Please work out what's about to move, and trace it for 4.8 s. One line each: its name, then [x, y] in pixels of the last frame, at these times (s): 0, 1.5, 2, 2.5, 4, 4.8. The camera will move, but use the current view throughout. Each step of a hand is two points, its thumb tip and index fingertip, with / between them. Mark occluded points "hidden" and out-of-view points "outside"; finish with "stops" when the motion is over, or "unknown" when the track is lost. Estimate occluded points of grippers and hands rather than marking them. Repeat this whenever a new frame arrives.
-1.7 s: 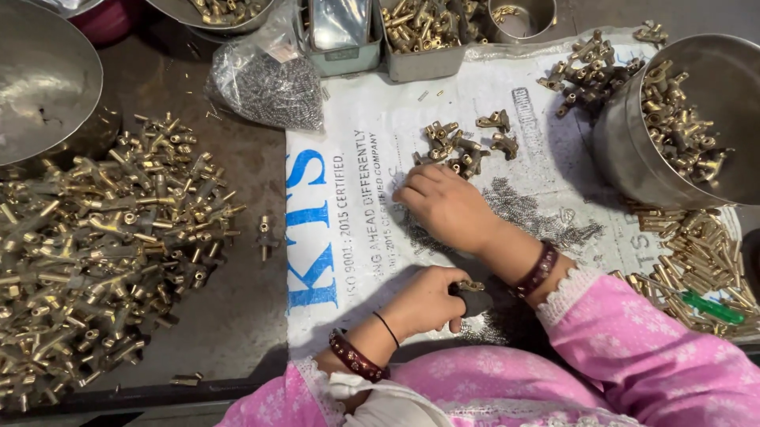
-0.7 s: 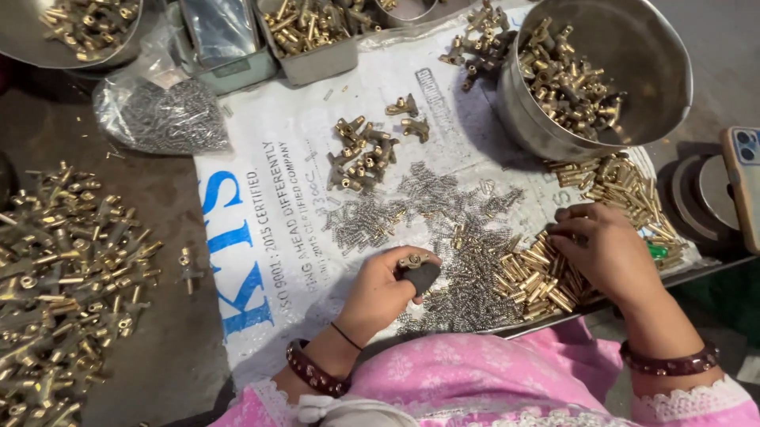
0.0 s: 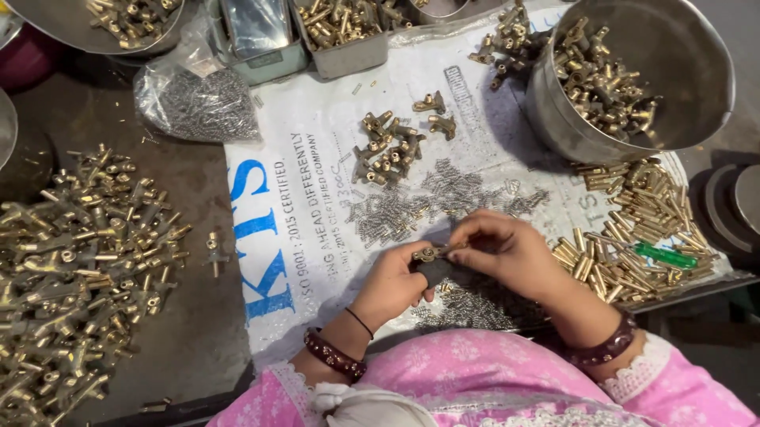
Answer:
brass valve fitting: [425, 254] [388, 246] [402, 249] hidden hidden hidden
brass valve fitting: [442, 125] [442, 125] [442, 125] [442, 125] [418, 249] [414, 246]
left hand: [432, 275]/[446, 250] [369, 214]/[401, 250] [390, 240]/[415, 247] [408, 233]/[401, 273] [430, 266]/[441, 246] [423, 267]/[435, 252]
right hand: [463, 252]/[458, 241] [424, 237]/[417, 227] [418, 255]/[413, 241] [447, 155]/[443, 141] [463, 246]/[452, 240] [451, 253]/[437, 241]

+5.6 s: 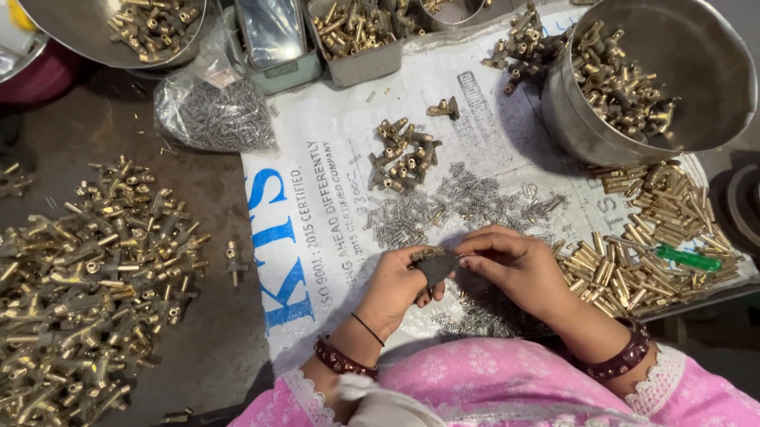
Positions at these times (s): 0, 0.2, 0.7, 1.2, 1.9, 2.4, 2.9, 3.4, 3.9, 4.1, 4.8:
brass valve fitting: [427, 254] [426, 253] [426, 253] [427, 254] [432, 255] [438, 264] [442, 273] [407, 257] [406, 262] [407, 258] [414, 263]
left hand: [440, 270]/[452, 264] [437, 275]/[451, 258] [436, 276]/[452, 256] [443, 267]/[447, 244] [443, 272]/[456, 254] [453, 279]/[461, 268] [450, 297]/[459, 284] [406, 235]/[428, 259] [406, 237]/[426, 261] [400, 232]/[424, 265] [406, 243]/[424, 251]
right hand: [469, 263]/[460, 251] [470, 263]/[462, 254] [468, 260]/[462, 251] [482, 245]/[473, 236] [570, 258]/[562, 237] [499, 251]/[491, 239] [462, 267]/[451, 252] [445, 233]/[436, 222] [441, 234]/[435, 221] [434, 230]/[436, 219] [428, 266]/[429, 252]

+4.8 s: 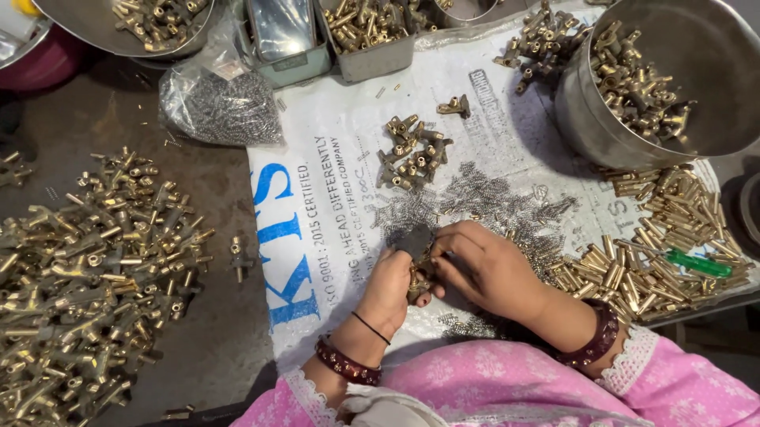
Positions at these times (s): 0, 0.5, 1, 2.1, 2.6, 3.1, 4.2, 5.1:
brass valve fitting: hidden hidden hidden [456, 276] [436, 254] [430, 248] [445, 273] [417, 254]
left hand: [416, 242]/[434, 251] [414, 246]/[438, 248] [430, 241]/[434, 275] [466, 297]/[475, 285] [444, 271]/[454, 248] [442, 264]/[460, 255] [454, 289]/[468, 269] [410, 226]/[434, 251]
right hand: [440, 267]/[441, 252] [442, 264]/[438, 251] [460, 159]/[457, 145] [368, 164]/[356, 155] [457, 244]/[449, 234] [566, 218]/[565, 208] [469, 263]/[462, 247] [450, 224]/[443, 213]

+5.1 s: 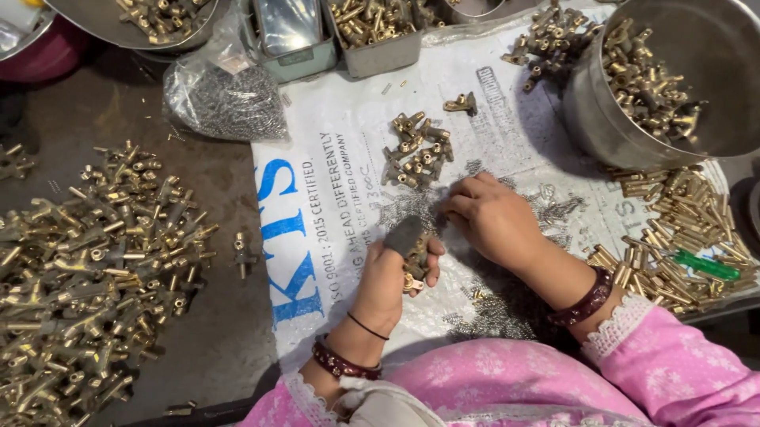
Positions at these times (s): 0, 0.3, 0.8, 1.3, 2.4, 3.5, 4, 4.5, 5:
brass valve fitting: [418, 251] [420, 252] [423, 259] [431, 265] hidden hidden hidden hidden hidden
left hand: [411, 224]/[435, 249] [406, 221]/[441, 255] [414, 225]/[436, 246] [424, 232]/[447, 249] [385, 184]/[397, 162] [484, 270]/[482, 212] [486, 269]/[477, 213] [473, 276]/[484, 265] [450, 277]/[467, 255]
right hand: [451, 222]/[444, 211] [448, 222]/[445, 210] [450, 259]/[444, 247] [455, 262]/[453, 251] [502, 248]/[507, 237] [500, 251]/[493, 236] [537, 248]/[529, 224] [620, 223]/[628, 210] [487, 248]/[474, 240]

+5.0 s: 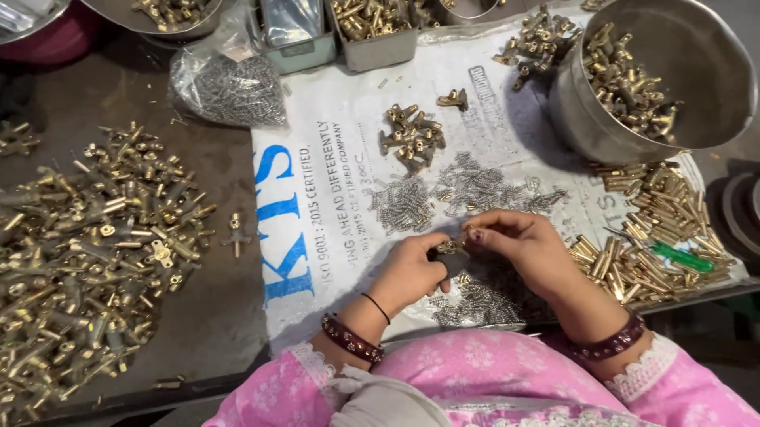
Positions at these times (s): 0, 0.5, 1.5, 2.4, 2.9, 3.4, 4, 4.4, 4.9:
brass valve fitting: [449, 247] [445, 268] [424, 239] [432, 242] hidden hidden hidden hidden hidden
brass valve fitting: hidden hidden hidden hidden [426, 151] [453, 256] [453, 251] [454, 246] [447, 240]
left hand: [442, 268]/[460, 247] [451, 257]/[462, 261] [418, 211]/[437, 243] [427, 224]/[447, 246] [430, 243]/[448, 236] [470, 269]/[475, 262] [465, 264]/[467, 251] [466, 264]/[474, 243] [450, 262]/[475, 242]
right hand: [479, 239]/[467, 231] [474, 246]/[464, 235] [447, 219]/[438, 205] [451, 244]/[453, 234] [439, 155]/[439, 144] [444, 183]/[442, 175] [476, 243]/[472, 232] [514, 229]/[512, 219] [664, 225]/[668, 209]

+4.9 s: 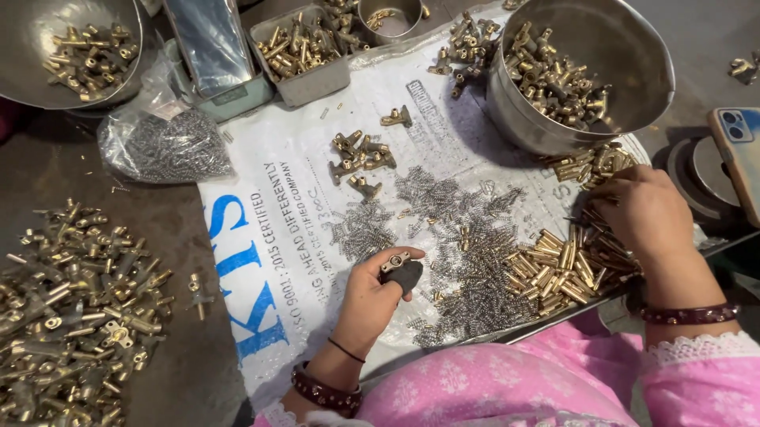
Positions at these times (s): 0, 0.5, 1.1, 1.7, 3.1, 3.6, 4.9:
brass valve fitting: [395, 261] [398, 261] [405, 262] [402, 265] [379, 265] [384, 276] hidden
brass valve fitting: [365, 187] [365, 187] [365, 187] [365, 187] [365, 187] [365, 187] [390, 259]
left hand: [403, 282]/[423, 258] [415, 277]/[426, 256] [415, 279]/[423, 254] [418, 279]/[423, 261] [365, 240]/[391, 259] [378, 255]/[394, 270] [408, 262]/[405, 254]
right hand: [599, 204]/[600, 188] [500, 216]/[492, 205] [443, 238]/[435, 234] [429, 235]/[411, 227] [403, 262]/[396, 252] [398, 277]/[395, 266] [394, 198]/[384, 178]

